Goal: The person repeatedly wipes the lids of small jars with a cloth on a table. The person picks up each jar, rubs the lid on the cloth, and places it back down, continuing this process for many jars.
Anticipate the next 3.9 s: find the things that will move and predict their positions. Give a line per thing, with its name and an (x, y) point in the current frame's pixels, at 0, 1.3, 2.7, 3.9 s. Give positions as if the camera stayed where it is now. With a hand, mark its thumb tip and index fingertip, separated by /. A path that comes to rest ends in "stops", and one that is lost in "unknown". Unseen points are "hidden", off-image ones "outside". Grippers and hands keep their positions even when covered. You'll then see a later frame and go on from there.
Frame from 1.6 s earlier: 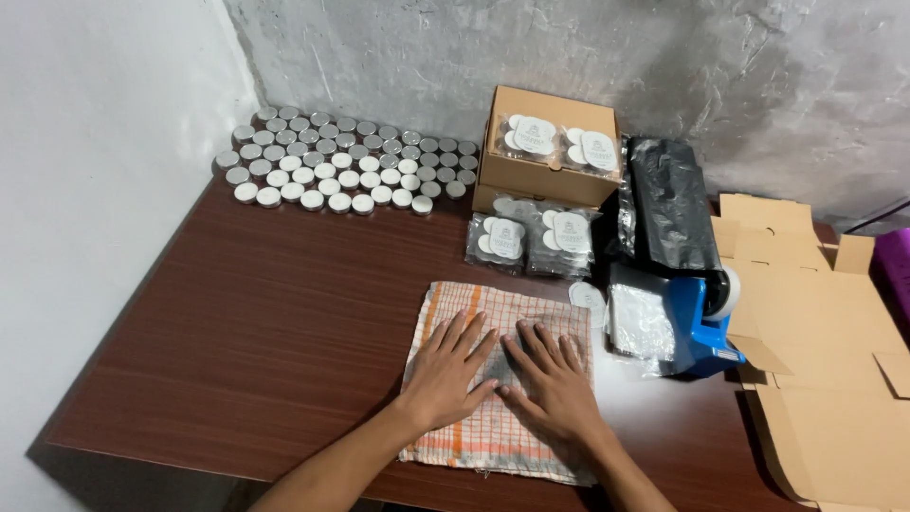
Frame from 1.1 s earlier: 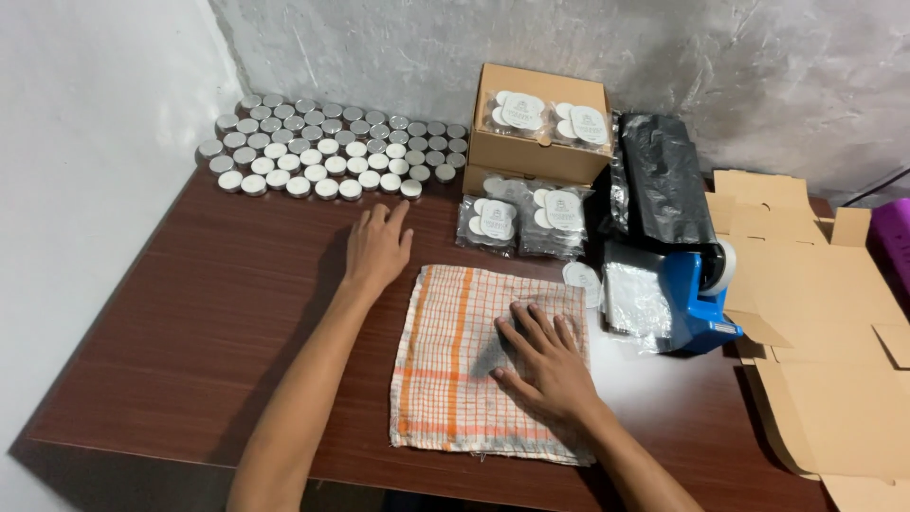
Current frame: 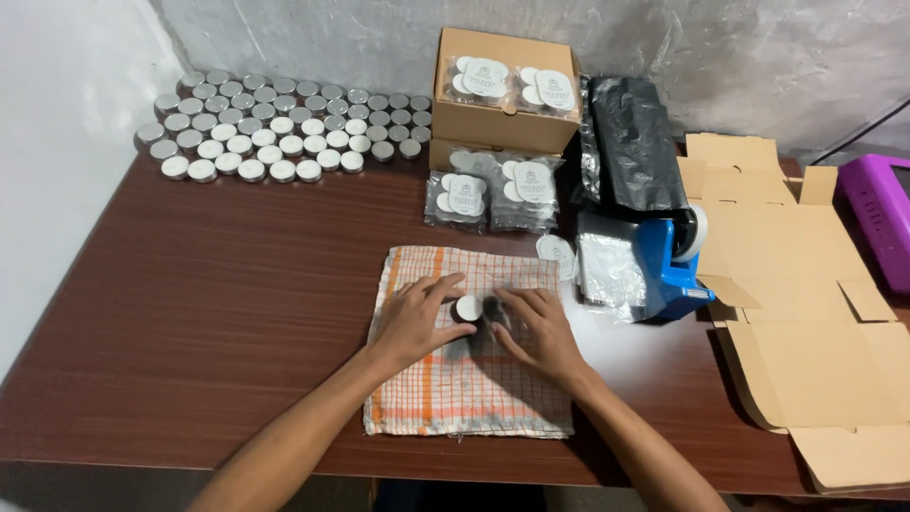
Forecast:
small round white-topped metal jar: (468, 309) (482, 315) (495, 296) (495, 288)
left hand: (476, 331)/(464, 277) (456, 412)/(442, 297) stops
right hand: (494, 326)/(491, 290) (481, 330)/(495, 310) (499, 310)/(514, 292) (497, 302)/(516, 290)

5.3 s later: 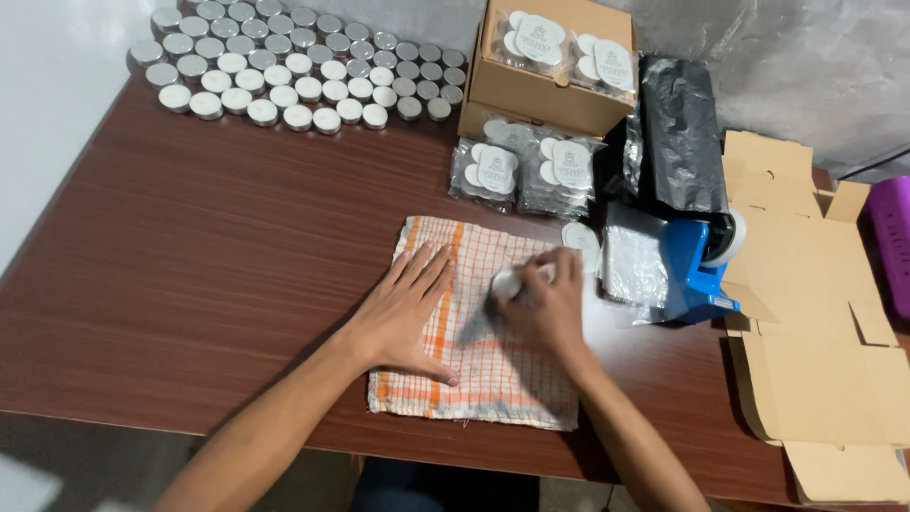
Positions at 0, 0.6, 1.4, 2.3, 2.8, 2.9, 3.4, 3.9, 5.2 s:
small round white-topped metal jar: (506, 286) (464, 336) (460, 344) (493, 305) (527, 274) (518, 279) (503, 294) (468, 334) (505, 293)
right hand: (497, 291)/(518, 277) (456, 348)/(477, 331) (450, 361)/(470, 340) (486, 312)/(506, 296) (521, 281)/(543, 272) (511, 289)/(531, 276) (491, 305)/(510, 283) (451, 352)/(473, 327) (496, 301)/(516, 287)

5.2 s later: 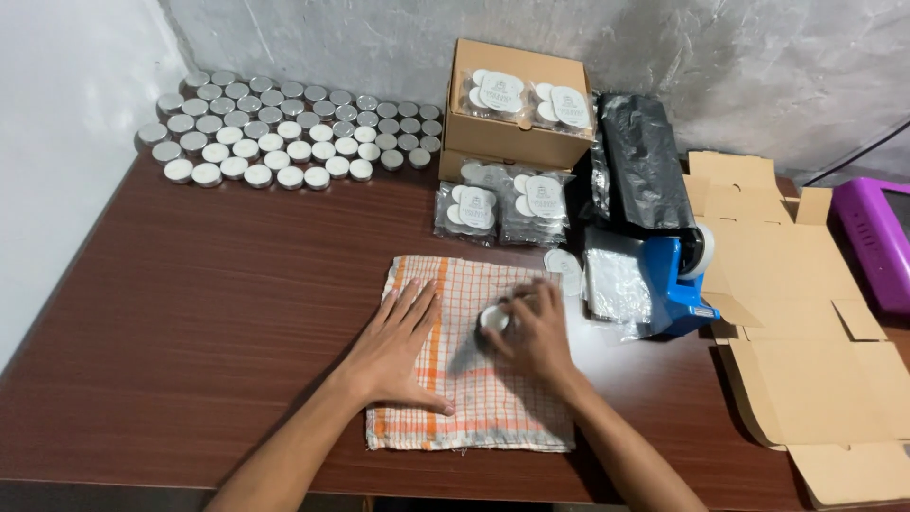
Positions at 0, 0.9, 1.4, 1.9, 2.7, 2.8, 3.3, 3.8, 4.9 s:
small round white-topped metal jar: (493, 320) (494, 309) (465, 353) (488, 328) (467, 362) (505, 311) (524, 293) (493, 319) (486, 331)
left hand: (453, 422)/(438, 301) (448, 402)/(434, 292) (449, 408)/(436, 296) (454, 416)/(440, 298) stops
right hand: (486, 328)/(503, 314) (487, 322)/(501, 294) (459, 369)/(466, 340) (483, 339)/(491, 315) (460, 377)/(474, 353) (497, 324)/(516, 310) (515, 300)/(535, 289) (486, 331)/(506, 315) (482, 344)/(489, 319)

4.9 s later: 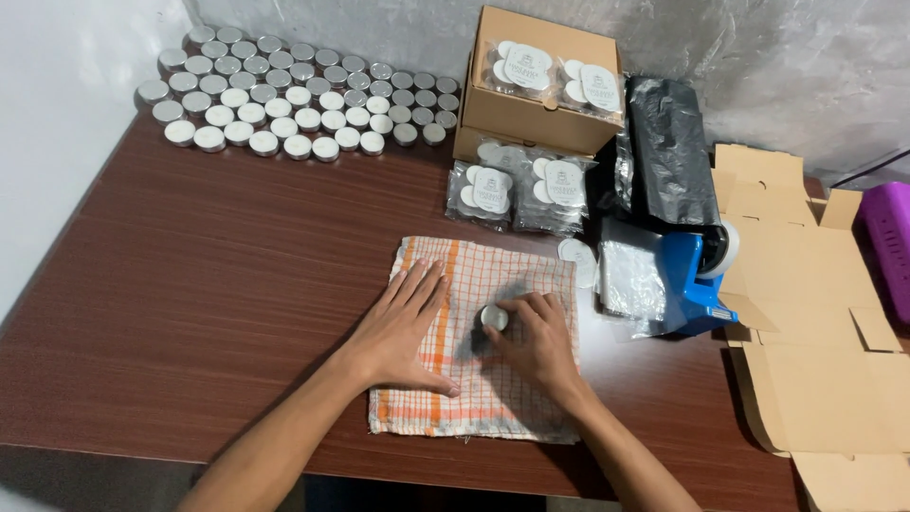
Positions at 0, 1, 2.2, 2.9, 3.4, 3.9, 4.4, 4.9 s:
small round white-topped metal jar: (493, 319) (496, 320) (516, 298) (497, 310) (522, 284) (507, 296) (472, 344) (469, 346)
right hand: (489, 331)/(498, 307) (499, 339)/(486, 308) (514, 312)/(524, 292) (492, 320)/(501, 299) (515, 291)/(530, 278) (499, 304)/(510, 290) (459, 358)/(471, 336) (455, 364)/(468, 346)

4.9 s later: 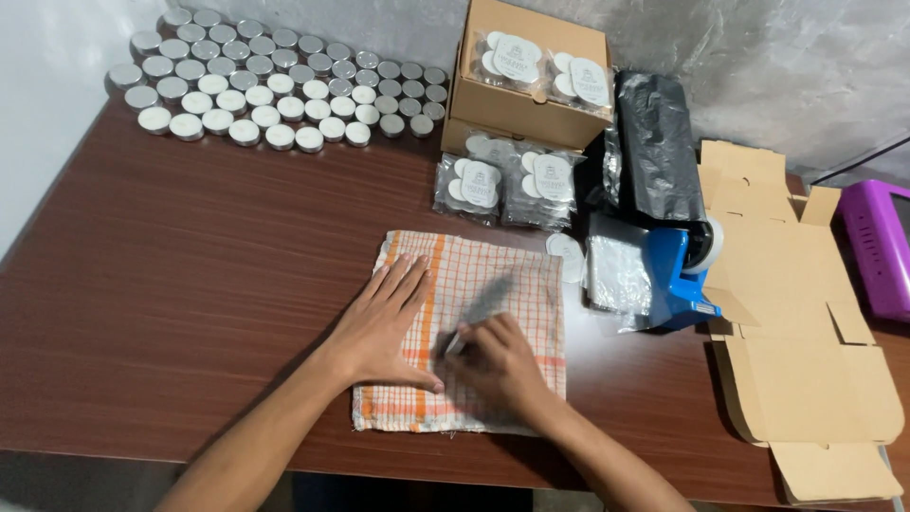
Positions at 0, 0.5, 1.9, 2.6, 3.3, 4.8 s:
small round white-topped metal jar: (456, 344) (489, 303) (510, 289) (491, 324) (503, 322) (515, 298)
left hand: (442, 399)/(430, 279) (444, 401)/(432, 280) (428, 394)/(423, 274) (428, 380)/(426, 276) (435, 381)/(428, 280) (411, 322)/(428, 283)
right hand: (441, 362)/(455, 345) (478, 311)/(491, 297) (497, 296)/(513, 286) (485, 330)/(493, 310) (495, 336)/(502, 316) (507, 301)/(518, 292)

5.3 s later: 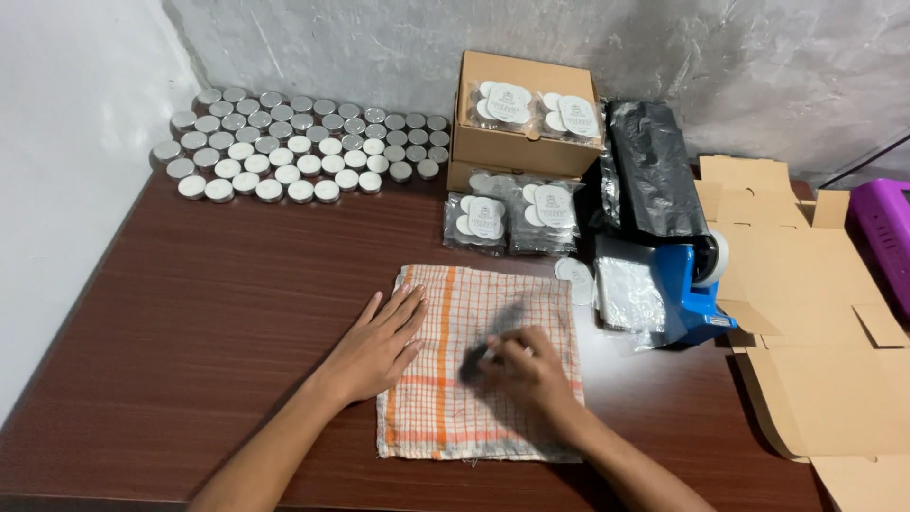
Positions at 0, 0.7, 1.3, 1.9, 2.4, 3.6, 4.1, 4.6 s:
small round white-topped metal jar: (489, 354) (511, 324) (511, 325) (479, 367) (471, 375) (473, 369) (474, 364) (508, 317)
left hand: (419, 347)/(429, 307) (421, 347)/(433, 303) (422, 346)/(434, 303) (430, 415)/(423, 299) (420, 418)/(422, 296) (427, 409)/(422, 298) stops
right hand: (489, 367)/(489, 366) (512, 329)/(513, 316) (508, 334)/(520, 318) (475, 383)/(484, 367) (456, 399)/(461, 380) (467, 388)/(471, 375) (463, 379)/(471, 369) (502, 324)/(510, 314)

